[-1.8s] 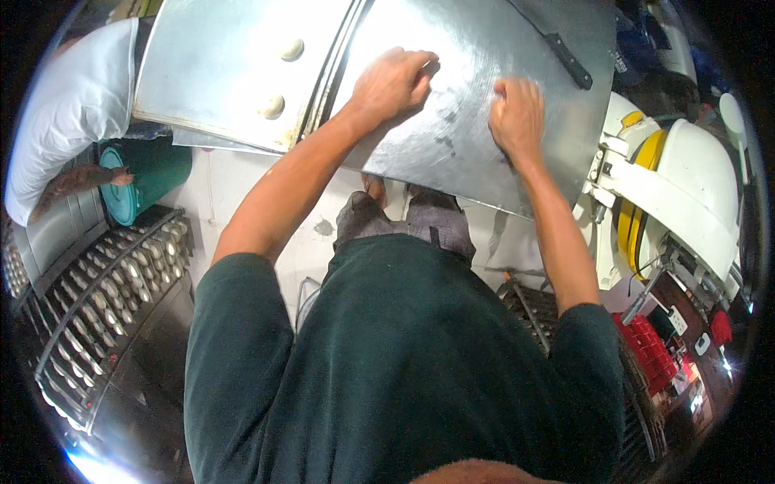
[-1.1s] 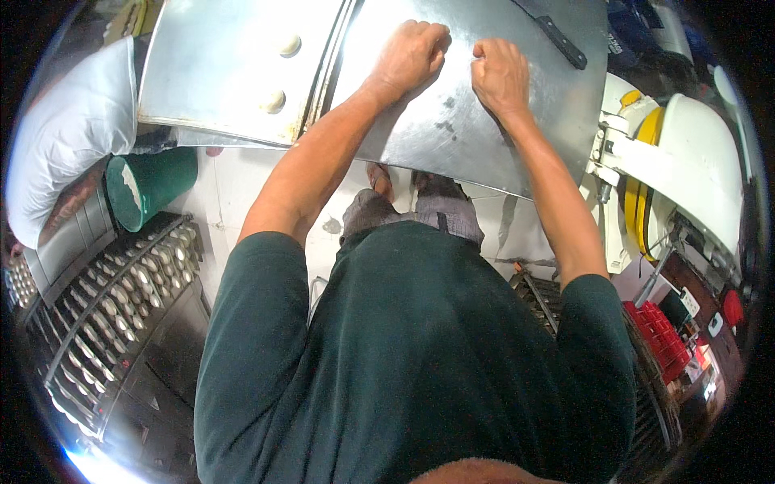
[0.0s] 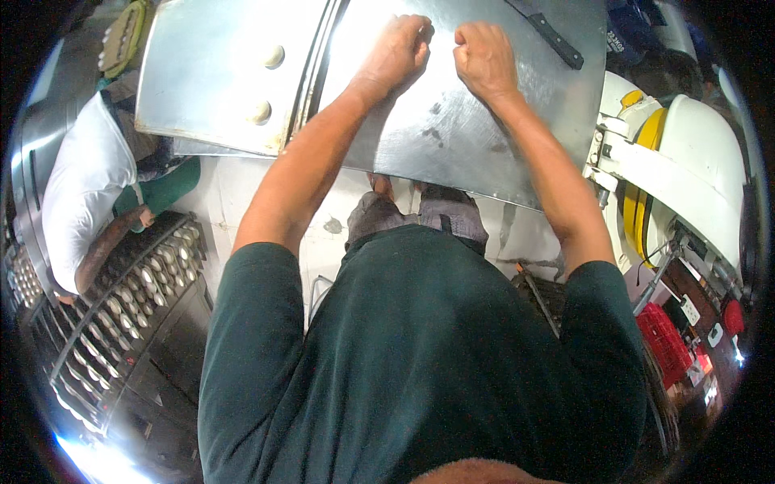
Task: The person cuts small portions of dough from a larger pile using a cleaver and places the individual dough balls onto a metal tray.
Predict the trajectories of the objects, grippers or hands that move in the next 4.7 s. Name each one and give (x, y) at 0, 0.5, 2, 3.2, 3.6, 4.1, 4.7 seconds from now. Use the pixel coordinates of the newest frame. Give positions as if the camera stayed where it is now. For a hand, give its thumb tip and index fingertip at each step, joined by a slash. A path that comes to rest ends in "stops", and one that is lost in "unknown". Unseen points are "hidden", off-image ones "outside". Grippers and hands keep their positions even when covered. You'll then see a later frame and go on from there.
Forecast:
black-handled cleaver: (538, 21) (538, 21) (442, 73) (450, 102) (448, 112) (428, 86) (440, 110)
left hand: (425, 42)/(429, 22) (422, 39)/(423, 19) (415, 87)/(393, 64) (418, 85)/(399, 59) (420, 92)/(406, 65) (418, 90)/(403, 67) (418, 96)/(404, 71)
right hand: (462, 46)/(463, 41) (457, 45)/(456, 39) (469, 129)/(483, 125) (475, 159)/(488, 156) (474, 168)/(485, 163) (455, 135)/(469, 135) (465, 159)/(478, 158)

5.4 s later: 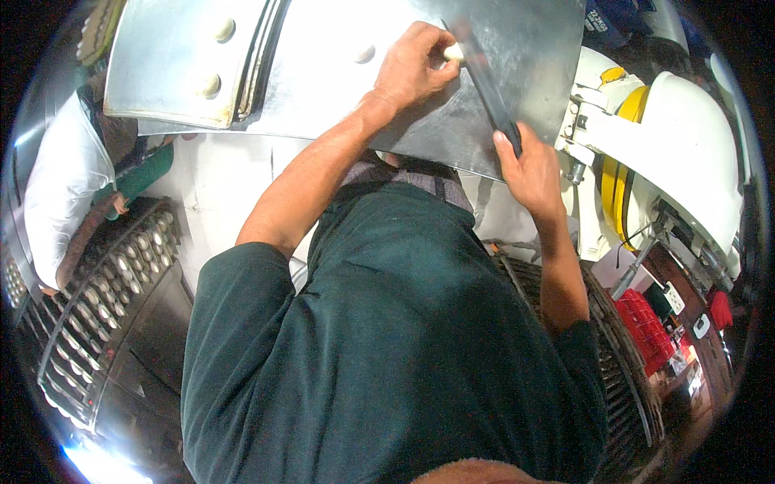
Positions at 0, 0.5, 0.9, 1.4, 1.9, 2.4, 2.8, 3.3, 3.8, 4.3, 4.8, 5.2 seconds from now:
black-handled cleaver: (484, 85) (497, 99) (474, 70) (484, 104) (498, 66) (474, 3) stops
small dough ball: (363, 53) (363, 53) (363, 53) (363, 53) (363, 53) (363, 53) (369, 51) outside outside stops
small dough ball: (453, 52) (454, 57) (452, 58) (453, 63) (452, 62) outside outside outside outside stops
small dough ball: hidden hidden hidden hidden hidden hidden hidden hidden hidden outside outside (448, 3)
left hand: (455, 63)/(448, 40) (456, 71)/(444, 37) (456, 68)/(446, 42) (455, 77)/(446, 48) (453, 74)/(453, 34) outside outside unknown
right hand: (497, 133)/(509, 138) (504, 153)/(512, 154) (486, 122)/(498, 123) (495, 165)/(502, 165) (512, 122)/(522, 113) (392, 72)/(395, 30) (365, 66)/(371, 37) outside outside outside outside (429, 5)/outside

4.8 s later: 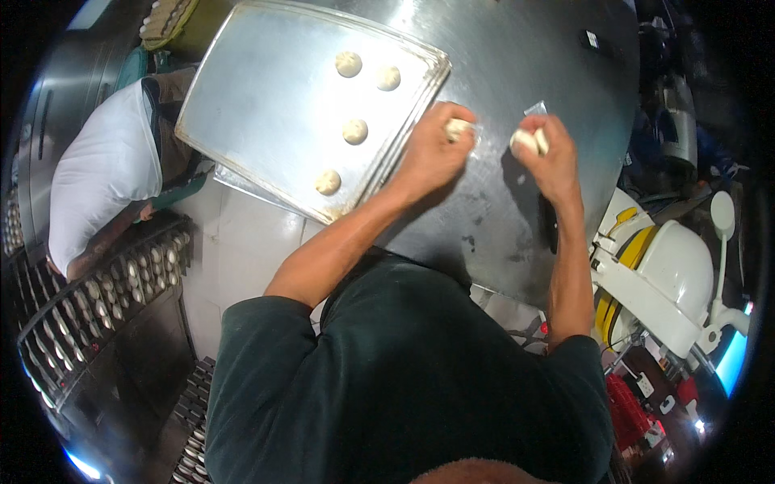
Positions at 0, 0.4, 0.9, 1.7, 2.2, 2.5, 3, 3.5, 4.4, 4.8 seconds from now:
small dough ball: (539, 140) (541, 185) hidden hidden hidden hidden hidden hidden hidden hidden
small dough piece: (522, 142) (498, 114) stops
left hand: (471, 134)/(467, 120) (428, 207)/(424, 200) (444, 210)/(446, 200) (466, 189)/(471, 177) (463, 194)/(465, 177) (464, 207)/(462, 188) (472, 201)/(473, 184) (475, 196)/(478, 179) (434, 193)/(445, 174) (446, 205)/(451, 188)
right hand: (512, 140)/(519, 119) (526, 177)/(533, 164) (489, 242)/(489, 236) (512, 209)/(515, 201) (501, 220)/(500, 211) (491, 243)/(489, 238) (487, 216)/(486, 209) (495, 198)/(496, 192) (507, 225)/(508, 220) (496, 234)/(497, 230)

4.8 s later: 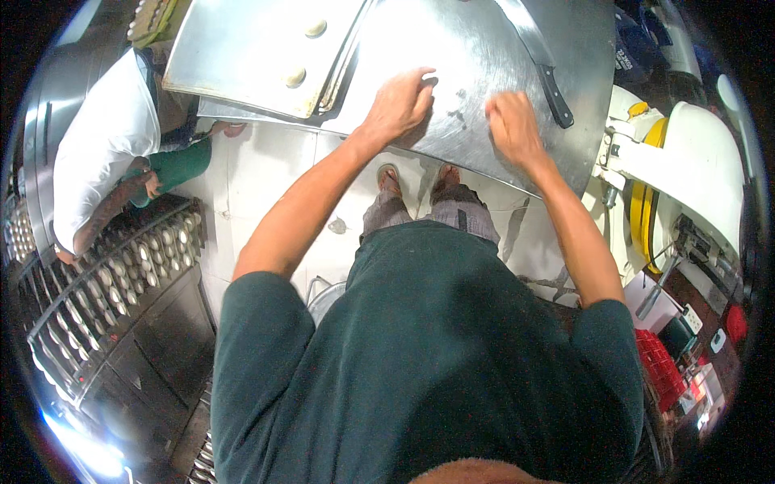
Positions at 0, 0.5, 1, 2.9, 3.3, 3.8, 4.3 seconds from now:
black-handled cleaver: (540, 58) (540, 58) (540, 58) (467, 122) (449, 117) (463, 139) (507, 141)
left hand: (427, 89)/(429, 72) (446, 75)/(443, 60) (446, 83)/(453, 69) (434, 114)/(421, 86) (436, 113)/(423, 95) (434, 119)/(422, 97) (461, 121)/(450, 93)
right hand: (492, 117)/(493, 113) (470, 77)/(471, 74) (474, 94)/(472, 87) (494, 177)/(504, 176) (475, 166)/(489, 169) (487, 188)/(497, 189) (521, 183)/(529, 184)

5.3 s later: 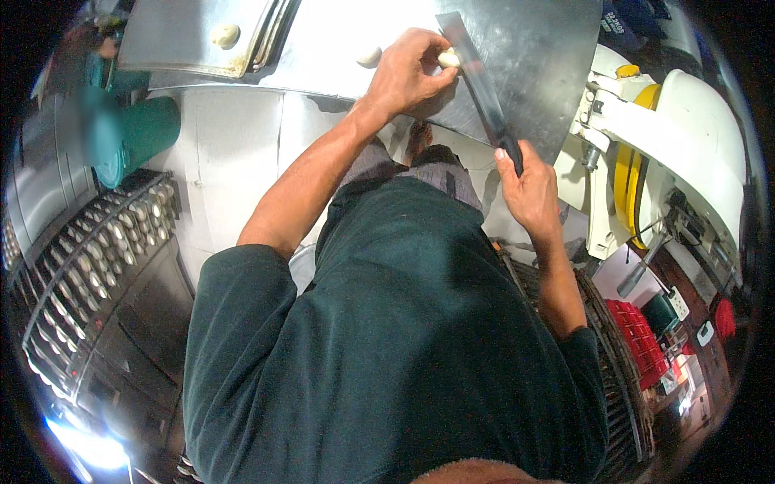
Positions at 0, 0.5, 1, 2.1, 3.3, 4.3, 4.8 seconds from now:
black-handled cleaver: (482, 91) (492, 93) (470, 72) outside stops
small dough ball: (368, 54) (368, 54) (368, 54) outside outside stops
small dough ball: (449, 57) (449, 59) (449, 62) (200, 36) (195, 32) stops
left hand: (453, 70)/(442, 42) (453, 74)/(441, 41) (453, 75)/(442, 50) (219, 41)/(213, 14) outside outside (372, 12)/(372, 4)
right hand: (496, 149)/(508, 150) (503, 158)/(513, 160) (491, 129)/(502, 131) (246, 1)/outside outside outside (444, 35)/(442, 27)

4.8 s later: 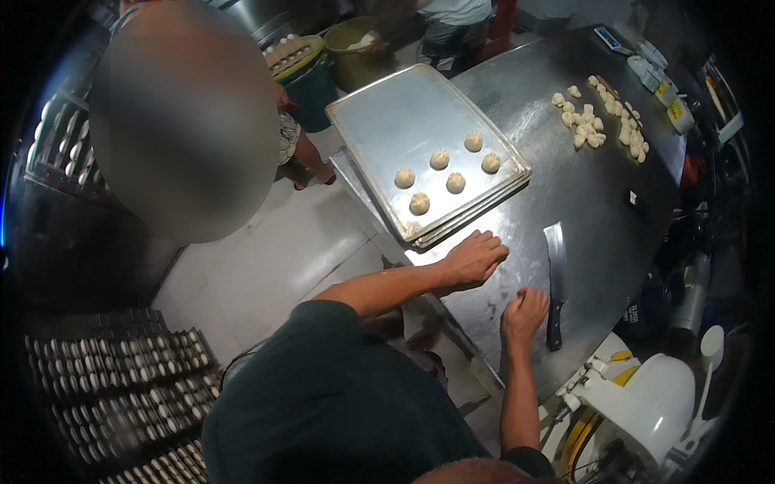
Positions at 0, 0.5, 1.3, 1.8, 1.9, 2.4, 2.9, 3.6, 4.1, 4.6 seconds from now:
left hand: (493, 263)/(498, 259) (497, 273)/(503, 267) (478, 284)/(485, 273) (479, 287)/(490, 275) (467, 280)/(479, 269) (468, 285)/(479, 274) (475, 276)/(485, 266) (479, 260)/(495, 253) (485, 262)/(500, 255) (476, 274)/(484, 263)
right hand: (518, 302)/(521, 296) (525, 309)/(528, 305) (506, 335)/(507, 335) (501, 331)/(502, 327) (498, 345)/(500, 340) (493, 342)/(494, 338) (490, 320)/(491, 320) (496, 318)/(502, 315) (498, 323)/(503, 320) (496, 332)/(498, 332)

